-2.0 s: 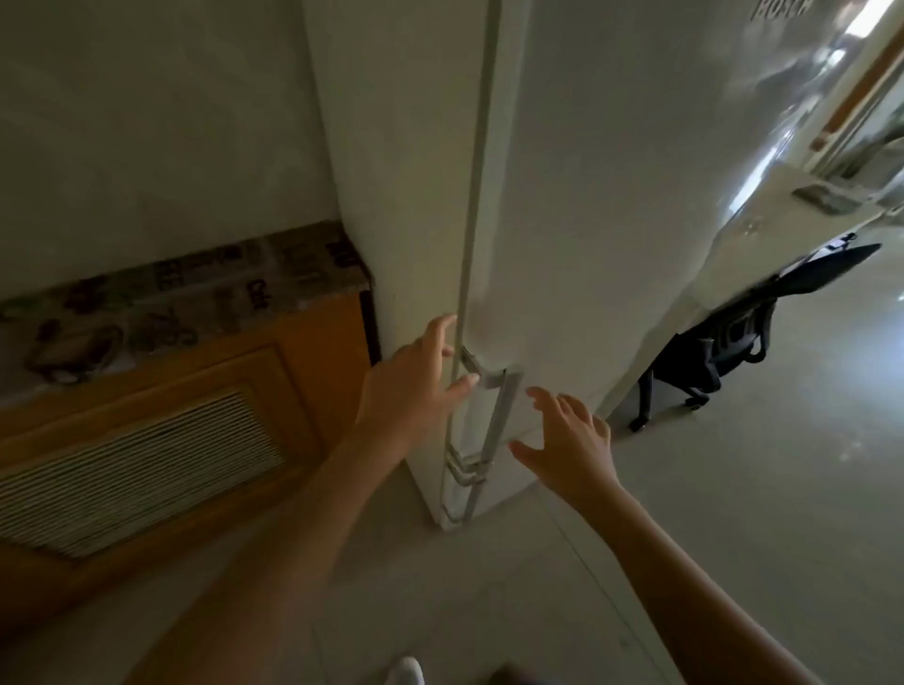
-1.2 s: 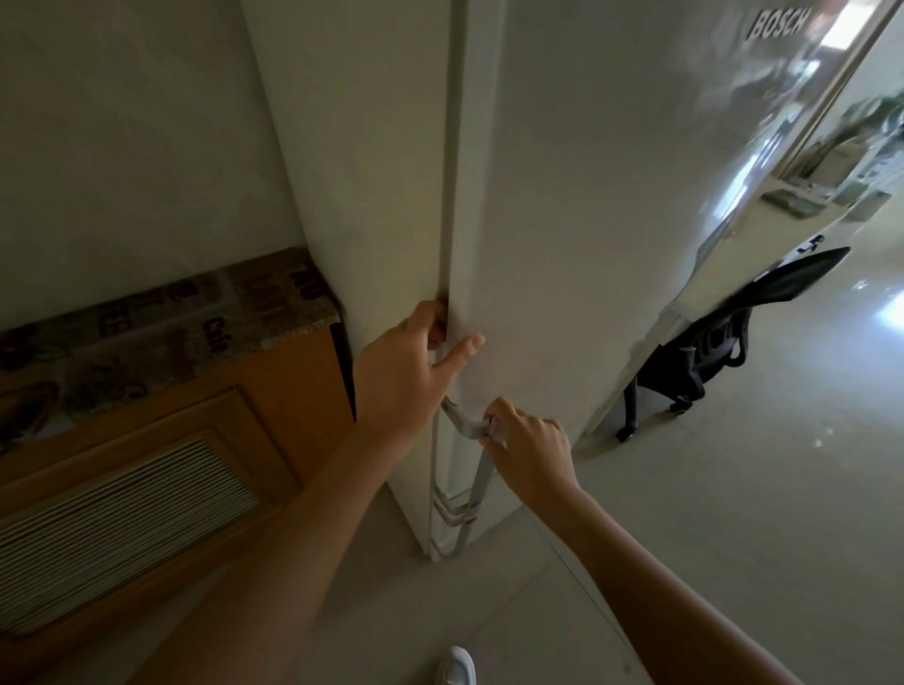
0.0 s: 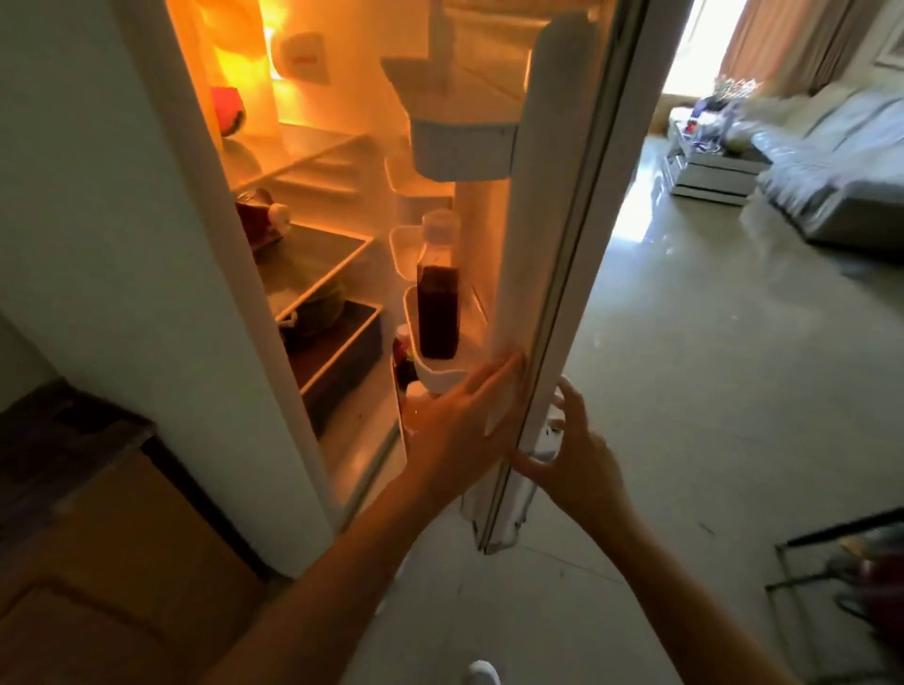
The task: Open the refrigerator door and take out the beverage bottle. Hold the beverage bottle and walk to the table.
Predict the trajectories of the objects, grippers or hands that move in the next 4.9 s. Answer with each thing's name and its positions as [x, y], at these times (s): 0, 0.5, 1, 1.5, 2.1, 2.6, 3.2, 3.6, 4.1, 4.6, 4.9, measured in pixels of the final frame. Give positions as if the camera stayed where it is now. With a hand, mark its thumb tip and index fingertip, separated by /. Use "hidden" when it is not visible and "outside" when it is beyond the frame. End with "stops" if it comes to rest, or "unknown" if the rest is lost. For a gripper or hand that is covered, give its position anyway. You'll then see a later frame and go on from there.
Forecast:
white refrigerator door: [530, 247] [575, 232] [576, 231] [568, 235] [440, 409] stops
clear bottle of dark red drink: [438, 290] [438, 290] [599, 259] [646, 260] outside outside outside [873, 227] [712, 208] [636, 171] [590, 170]
white bottle cap: [441, 226] [441, 226] [623, 197] [686, 172] outside outside outside [903, 193] [718, 179] [639, 146] [589, 147]
left hand: [523, 407]/[516, 354] [550, 303]/[494, 233] [577, 311]/[538, 247] [610, 322]/[553, 245] [792, 457]/[772, 355] outside outside/[870, 281] [821, 281]/[793, 239] [706, 234]/[679, 207] [636, 193]/[610, 173] [596, 184]/[574, 168]
right hand: [498, 452]/[553, 368] [636, 368]/[678, 325] [662, 358]/[697, 321] [677, 344]/[714, 306] [821, 495]/[832, 470] outside outside [842, 286]/[827, 284] [727, 227]/[711, 228] [650, 184]/[638, 187] [605, 172]/[594, 176]

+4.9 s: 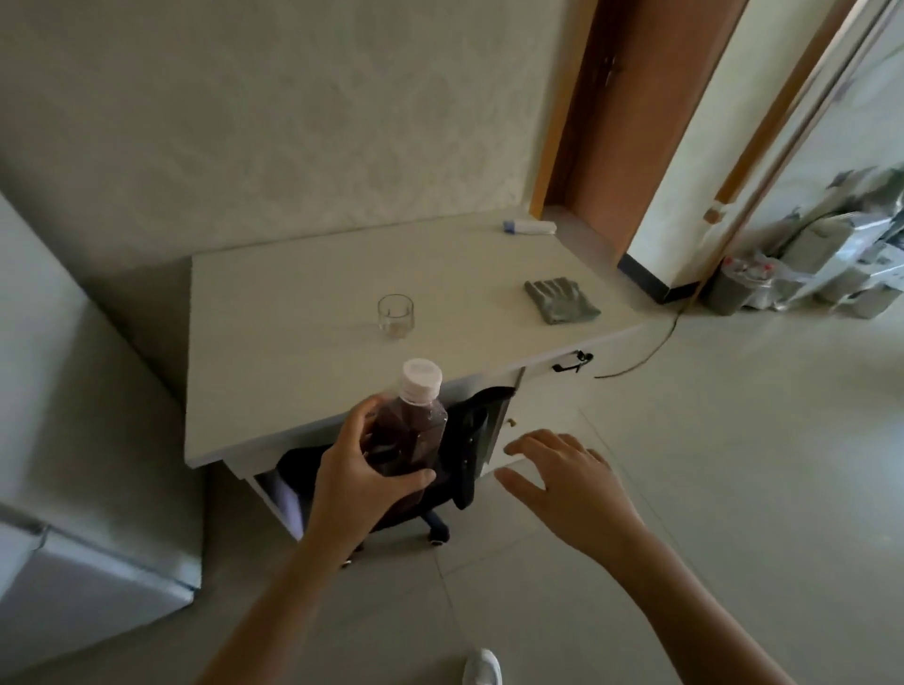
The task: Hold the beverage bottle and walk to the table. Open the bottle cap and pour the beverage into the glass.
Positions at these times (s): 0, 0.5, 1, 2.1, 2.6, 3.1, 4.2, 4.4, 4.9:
clear bottle of dark red drink: [407, 438] [357, 349] [358, 276] [361, 262] [357, 266] [356, 278] [342, 306] [338, 307] [331, 283]
white bottle cap: [420, 380] [355, 298] [356, 231] [355, 195] [356, 201] [382, 206] hidden hidden [440, 307]
small clear drinking glass: [395, 315] [395, 315] [395, 315] [395, 315] [395, 315] [395, 315] [395, 315] [391, 318] [378, 283]
left hand: [436, 479]/[392, 399] [389, 372]/[337, 327] [387, 289]/[343, 258] [389, 276]/[346, 241] [383, 281]/[341, 247] [381, 291]/[340, 259] [365, 317]/[325, 290] [361, 319]/[320, 291] [350, 303]/[315, 266]
right hand: [496, 467]/[501, 443] [414, 331]/[414, 324] [359, 213]/[363, 201] [341, 211]/[325, 210] [345, 218]/[329, 213] [376, 227]/[373, 215] [389, 327]/[383, 284] [389, 326]/[380, 295] [374, 290]/[365, 256]

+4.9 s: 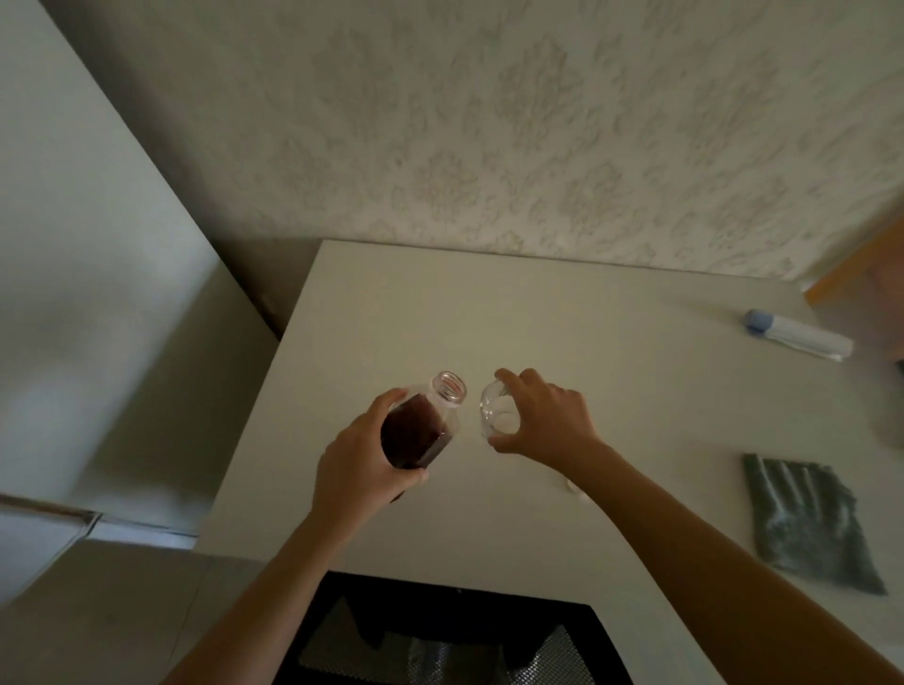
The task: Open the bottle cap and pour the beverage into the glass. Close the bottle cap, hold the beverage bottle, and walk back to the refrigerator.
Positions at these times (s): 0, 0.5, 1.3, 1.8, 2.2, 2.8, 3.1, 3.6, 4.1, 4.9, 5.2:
clear bottle of dark red drink: [418, 428] [425, 396] [455, 410] [457, 422] [451, 424] [451, 435] [449, 437] [437, 455] [437, 469] [455, 466] [456, 460]
white bottle cap: [576, 487] [576, 487] [576, 487] [576, 487] [576, 487] [576, 487] [576, 487] hidden hidden [573, 474] [575, 422]
small clear drinking glass: [501, 411] [503, 387] [530, 405] [530, 414] [526, 415] [521, 423] [521, 416] [521, 442] [519, 457] [527, 462] [527, 462]
left hand: [434, 472]/[407, 390] [410, 440]/[424, 339] [427, 462]/[457, 357] [428, 474]/[461, 366] [430, 473]/[455, 368] [438, 481]/[454, 376] [458, 484]/[441, 383] [468, 484]/[420, 421] [462, 499]/[422, 438] [479, 503]/[444, 437] [480, 498]/[449, 427]
right hand: [487, 436]/[497, 368] [496, 419]/[502, 336] [523, 434]/[528, 352] [522, 440]/[530, 363] [515, 440]/[524, 369] [508, 446]/[516, 376] [502, 443]/[518, 375] [503, 463]/[522, 410] [501, 482]/[525, 428] [574, 477]/[570, 463] [558, 430]/[562, 413]

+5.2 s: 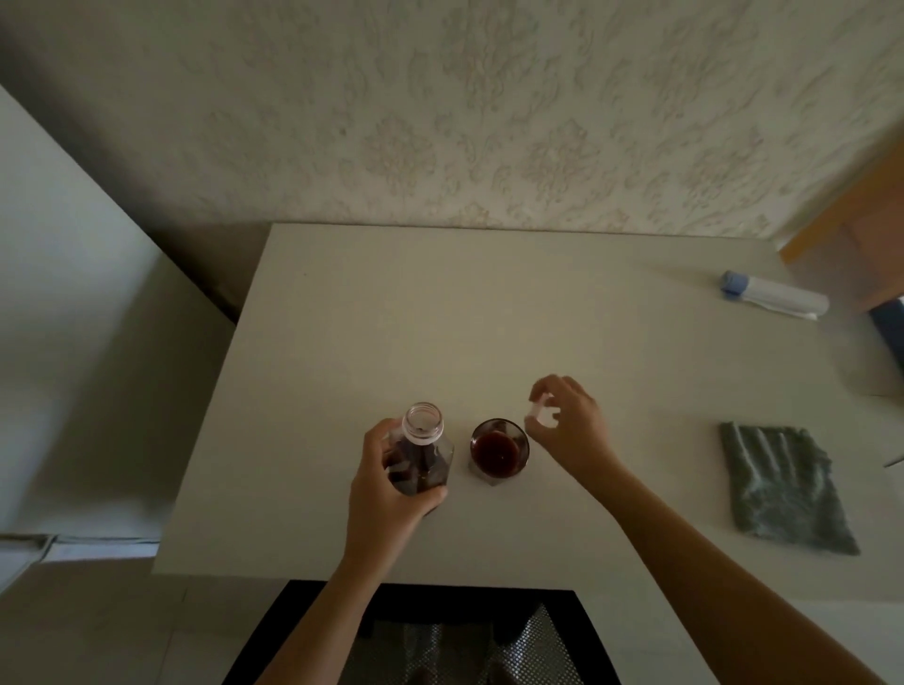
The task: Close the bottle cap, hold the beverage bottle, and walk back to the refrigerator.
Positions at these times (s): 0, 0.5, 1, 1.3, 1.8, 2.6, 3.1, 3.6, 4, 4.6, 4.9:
clear bottle of dark red drink: [418, 459] [420, 428] [424, 448] [429, 461] [435, 457] [419, 460] [415, 474] [408, 468] [378, 471] [268, 590] outside
white bottle cap: [542, 410] [438, 371] [448, 405] [455, 441] [457, 447] [417, 410] [411, 422] [389, 432] [349, 452] [204, 610] hidden
left hand: [446, 497]/[407, 426] [460, 475]/[401, 378] [464, 497]/[414, 379] [468, 515]/[427, 390] [479, 513]/[436, 378] [462, 511]/[421, 368] [460, 517]/[413, 380] [464, 511]/[390, 379] [429, 518]/[358, 394] [340, 630]/[224, 509] outside
right hand: [528, 416]/[531, 399] [445, 386]/[458, 370] [462, 408]/[419, 350] [480, 425]/[414, 372] [428, 413]/[393, 326] [400, 360]/[400, 341] [401, 393]/[393, 345] [378, 370]/[345, 331] [332, 401]/[345, 340] [482, 542]/[478, 481] outside/[425, 680]

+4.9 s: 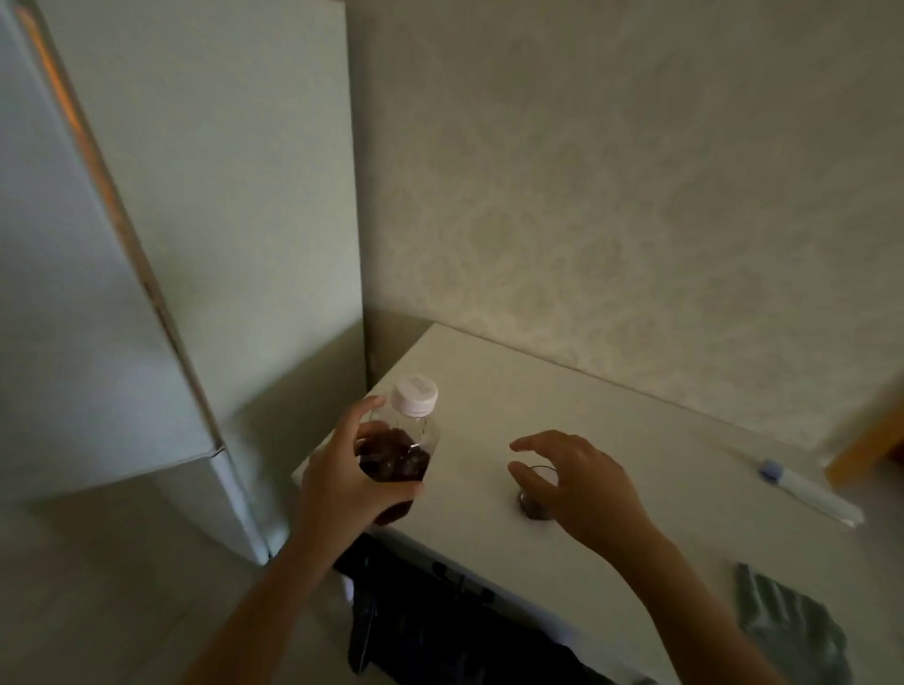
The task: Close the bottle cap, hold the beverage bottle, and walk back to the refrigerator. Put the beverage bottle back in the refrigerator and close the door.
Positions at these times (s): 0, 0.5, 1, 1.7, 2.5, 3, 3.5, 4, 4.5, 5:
clear bottle of dark red drink: [397, 453] outside outside hidden outside outside outside outside outside outside
white bottle cap: [414, 395] outside hidden hidden outside outside outside outside outside outside
left hand: [429, 498]/[392, 402] outside unknown
right hand: [511, 460]/[507, 439] [224, 612]/[227, 571] outside outside outside outside outside outside outside outside

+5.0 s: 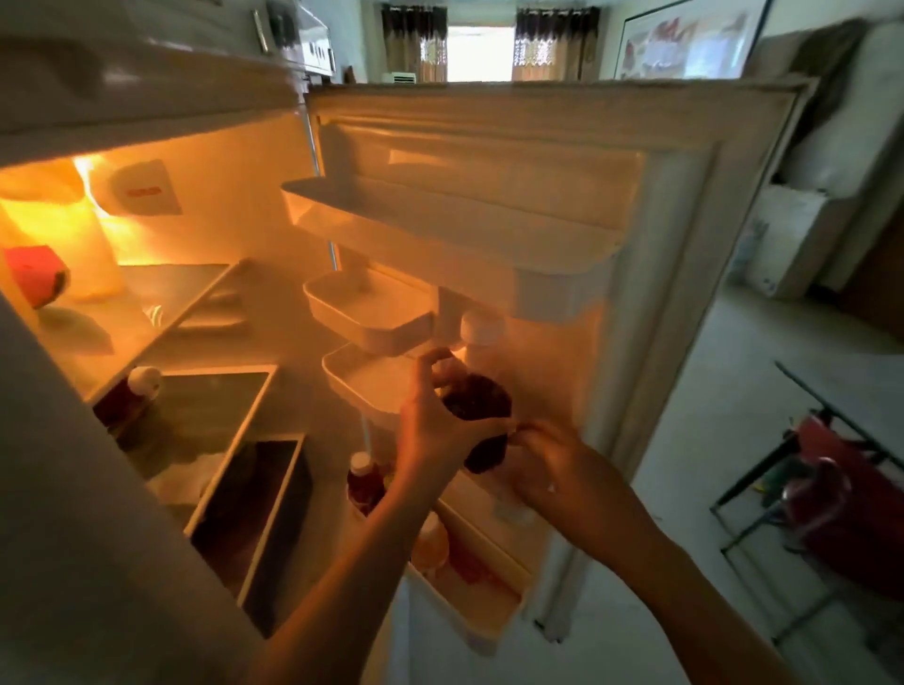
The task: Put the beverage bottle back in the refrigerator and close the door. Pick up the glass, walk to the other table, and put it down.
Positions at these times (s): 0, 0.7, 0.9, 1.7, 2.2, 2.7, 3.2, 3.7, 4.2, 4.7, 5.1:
white refrigerator door: [523, 325] [523, 325] [509, 325] [398, 402] [282, 382] [264, 371] [214, 399] [214, 399] [214, 399] hidden hidden
clear bottle of dark red drink: [477, 400] [537, 432] [537, 432] [537, 432] hidden hidden hidden hidden hidden hidden hidden
white bottle cap: [482, 328] [490, 353] [490, 353] [490, 353] hidden hidden hidden hidden hidden hidden hidden
left hand: [519, 424]/[455, 348] [572, 437]/[494, 352] [669, 456]/[620, 364] [578, 470]/[530, 409] [339, 554]/[282, 510] [260, 561]/[178, 527] [323, 540]/[270, 500] [483, 429]/[453, 426] [495, 328]/[479, 334] [485, 278]/[469, 281] [455, 264]/[438, 274]
right hand: [502, 464]/[499, 429] [614, 433]/[638, 416] [628, 435]/[677, 371] [542, 581]/[529, 521] [400, 678]/[399, 667] [351, 668]/[349, 676] [418, 595]/[409, 591] [556, 427]/[541, 422] [564, 313]/[554, 316] [529, 262]/[520, 265] [483, 243]/[473, 246]

